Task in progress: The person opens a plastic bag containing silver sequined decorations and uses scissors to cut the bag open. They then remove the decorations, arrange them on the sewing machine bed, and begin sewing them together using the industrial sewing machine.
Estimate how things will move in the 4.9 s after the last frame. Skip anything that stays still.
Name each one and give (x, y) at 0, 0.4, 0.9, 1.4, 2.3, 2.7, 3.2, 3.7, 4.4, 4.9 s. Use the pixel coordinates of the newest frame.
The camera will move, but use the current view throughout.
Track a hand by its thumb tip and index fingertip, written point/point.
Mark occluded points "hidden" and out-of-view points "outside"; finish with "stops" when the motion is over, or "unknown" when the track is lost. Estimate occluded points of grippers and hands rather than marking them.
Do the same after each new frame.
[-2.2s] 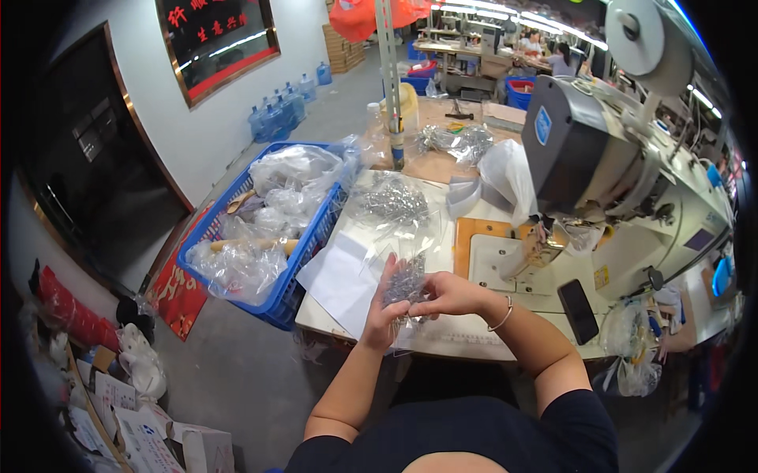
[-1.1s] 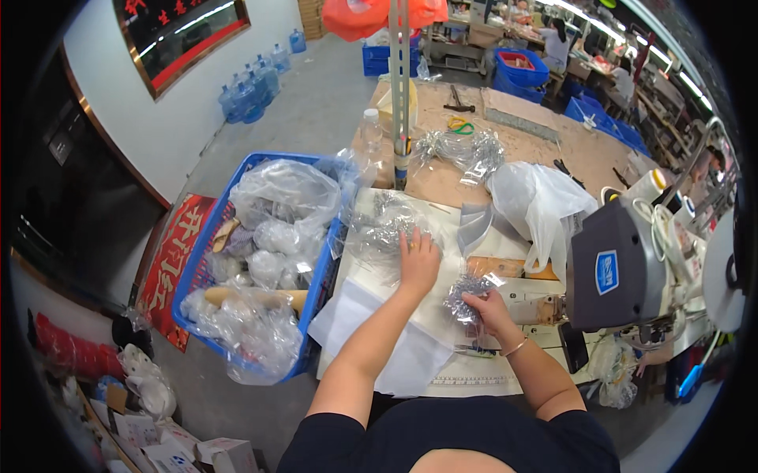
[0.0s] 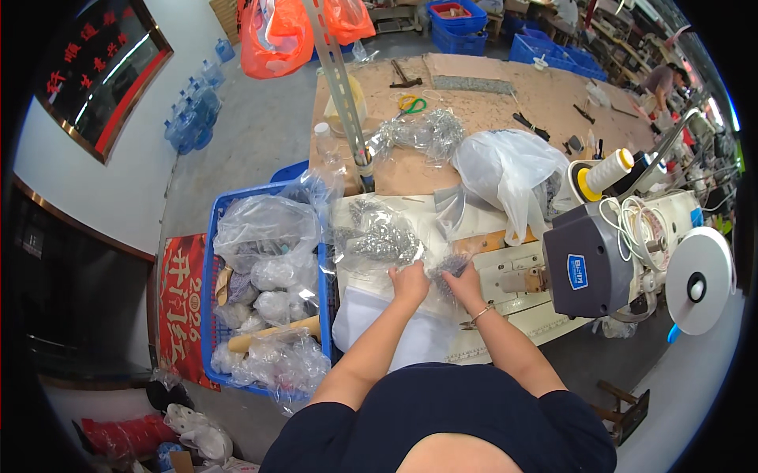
bunch of silver sequined decorations on clear plastic: (450, 270) (445, 276) (449, 285) (393, 300) (385, 309) (355, 320) (340, 324) (391, 292) (393, 311) (393, 316)
left hand: (426, 281)/(418, 263) (429, 276)/(417, 277) (444, 303)/(430, 267) (393, 318)/(368, 283) (382, 313)/(370, 296) (347, 329)/(354, 308) (326, 328)/(335, 308) (386, 303)/(382, 287) (376, 317)/(389, 297) (390, 337)/(396, 318)
right hand: (443, 273)/(462, 262) (442, 281)/(459, 267) (449, 289)/(450, 270) (394, 300)/(389, 288) (381, 301)/(373, 293) (386, 252)/(402, 235) (446, 252)/(443, 237) (422, 276)/(411, 275) (403, 321)/(401, 279) (392, 333)/(397, 286)

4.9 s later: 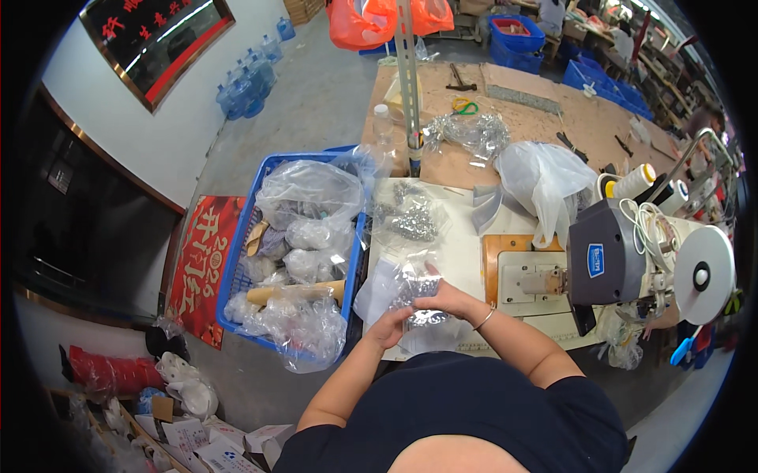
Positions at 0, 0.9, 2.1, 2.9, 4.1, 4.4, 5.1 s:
bunch of silver sequined decorations on clear plastic: (417, 291) (364, 294) (421, 279) (401, 283) (398, 276) (391, 270) (382, 281)
pile of silver sequined decorations on clear plastic: (411, 218) (401, 218) (425, 269) hidden hidden hidden hidden
left hand: (411, 310)/(419, 294) (353, 306)/(364, 286) (409, 283)/(422, 269) (386, 311)/(402, 291) (384, 294)/(397, 278) (381, 304)/(395, 286) (351, 315)/(367, 285)
right hand: (414, 304)/(426, 265) (409, 210)/(412, 213) (434, 300)/(440, 254) (401, 342)/(395, 303) (402, 314)/(391, 284) (391, 309)/(385, 282) (418, 195)/(417, 204)

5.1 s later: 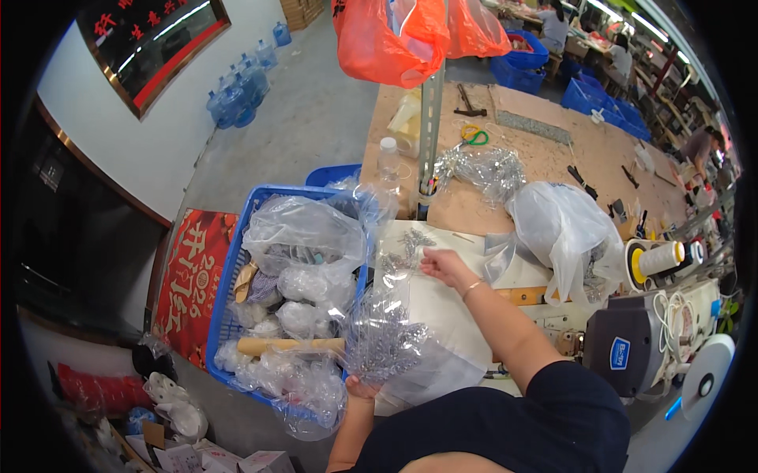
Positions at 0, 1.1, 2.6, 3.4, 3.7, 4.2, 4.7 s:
bunch of silver sequined decorations on clear plastic: (385, 341) (399, 343) (401, 346) (392, 355) (390, 355) (397, 347) (393, 366)
long translucent plastic strip: hidden hidden hidden hidden (425, 170) (548, 83) (691, 334)
left hand: (353, 378)/(368, 343) (375, 364)/(391, 341) (388, 369)/(398, 348) (363, 364)/(383, 350) (358, 369)/(376, 351) (361, 363)/(384, 346) (359, 383)/(384, 352)
right hand: (425, 244)/(423, 252) (441, 234)/(445, 232) (434, 313)/(408, 318) (449, 233)/(446, 234) (428, 164)/(424, 176) (537, 83)/(535, 89) unknown

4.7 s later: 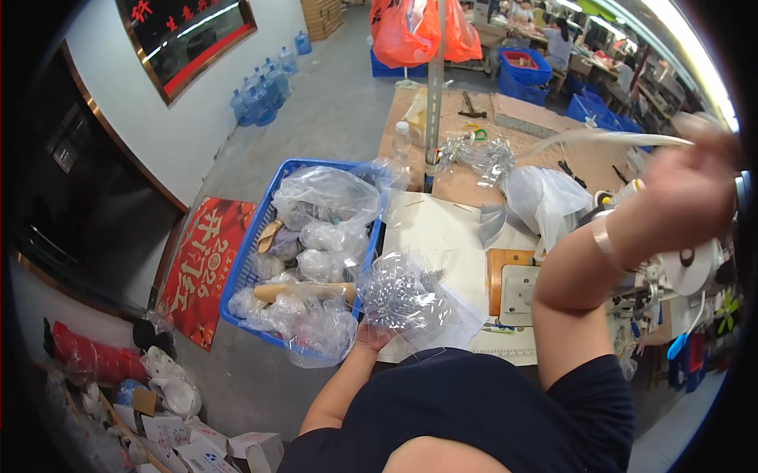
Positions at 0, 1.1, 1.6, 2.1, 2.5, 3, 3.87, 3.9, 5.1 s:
bunch of silver sequined decorations on clear plastic: (399, 297) (409, 308) (422, 293) (474, 301) (464, 293) (453, 298) stops
long translucent plastic strip: (592, 136) hidden (472, 306) (487, 244) (480, 237) (473, 225) (466, 229) (467, 229) (475, 229)
left hand: (368, 310)/(392, 286) (394, 308)/(409, 303) (418, 292)/(425, 291) (474, 316)/(469, 278) (467, 302)/(471, 282) (412, 309)/(396, 288) (407, 256)/(408, 243) (414, 261)/(416, 249) (396, 228)/(392, 212)

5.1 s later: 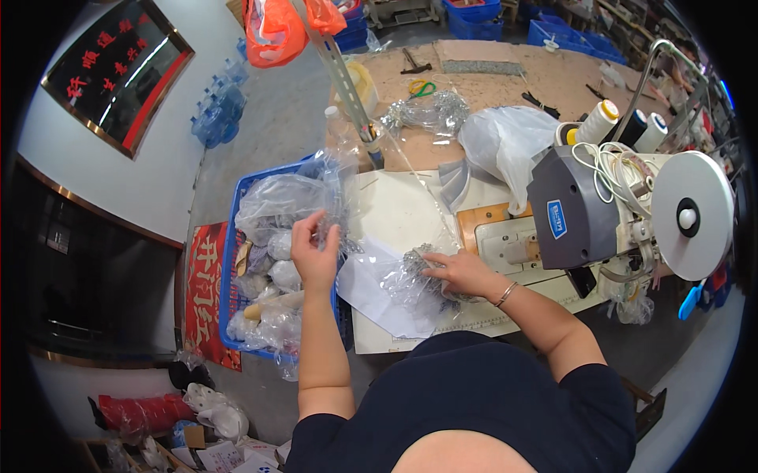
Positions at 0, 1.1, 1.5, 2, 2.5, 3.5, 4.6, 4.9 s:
bunch of silver sequined decorations on clear plastic: (420, 278) (452, 282) (435, 273) (424, 255) stops
long translucent plastic strip: (431, 199) (444, 209) (451, 216) (448, 207) (427, 214) (386, 211) (405, 232) (405, 211)
left hand: (333, 228)/(323, 213) (436, 266)/(443, 245) (455, 297)/(459, 270) (409, 227)/(402, 227) (404, 236)/(405, 238) (392, 252)/(393, 255) (402, 264)/(407, 271) (417, 269)/(420, 273)
right hand: (448, 288)/(431, 272) (479, 294)/(475, 289) (492, 285)/(485, 274) (478, 280)/(474, 264) (473, 291)/(465, 280) (419, 261)/(418, 249) (496, 291)/(495, 285) (425, 162)/(431, 157)

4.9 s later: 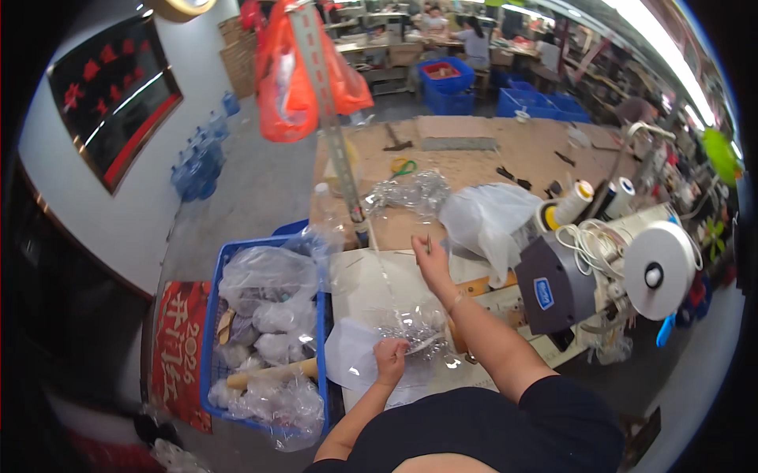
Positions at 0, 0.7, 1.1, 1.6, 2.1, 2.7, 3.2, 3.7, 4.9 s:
long translucent plastic strip: (391, 290) (431, 311) (421, 269) (403, 258) (407, 257) (401, 259) (430, 321) (392, 323) (377, 320)
left hand: (405, 343)/(407, 347) (408, 342)/(408, 345) (409, 344)/(411, 345) (415, 347)/(417, 346) (418, 346)/(418, 346) (418, 346)/(418, 346) (403, 339)/(408, 341) (371, 331)/(379, 329) (369, 326)/(371, 327)
right hand: (412, 244)/(416, 239) (464, 288)/(462, 295) (446, 293)/(449, 272) (380, 208)/(387, 203) (380, 208)/(386, 202) (378, 206)/(384, 203) (432, 290)/(434, 283) (394, 355)/(394, 341) (397, 348)/(398, 347)

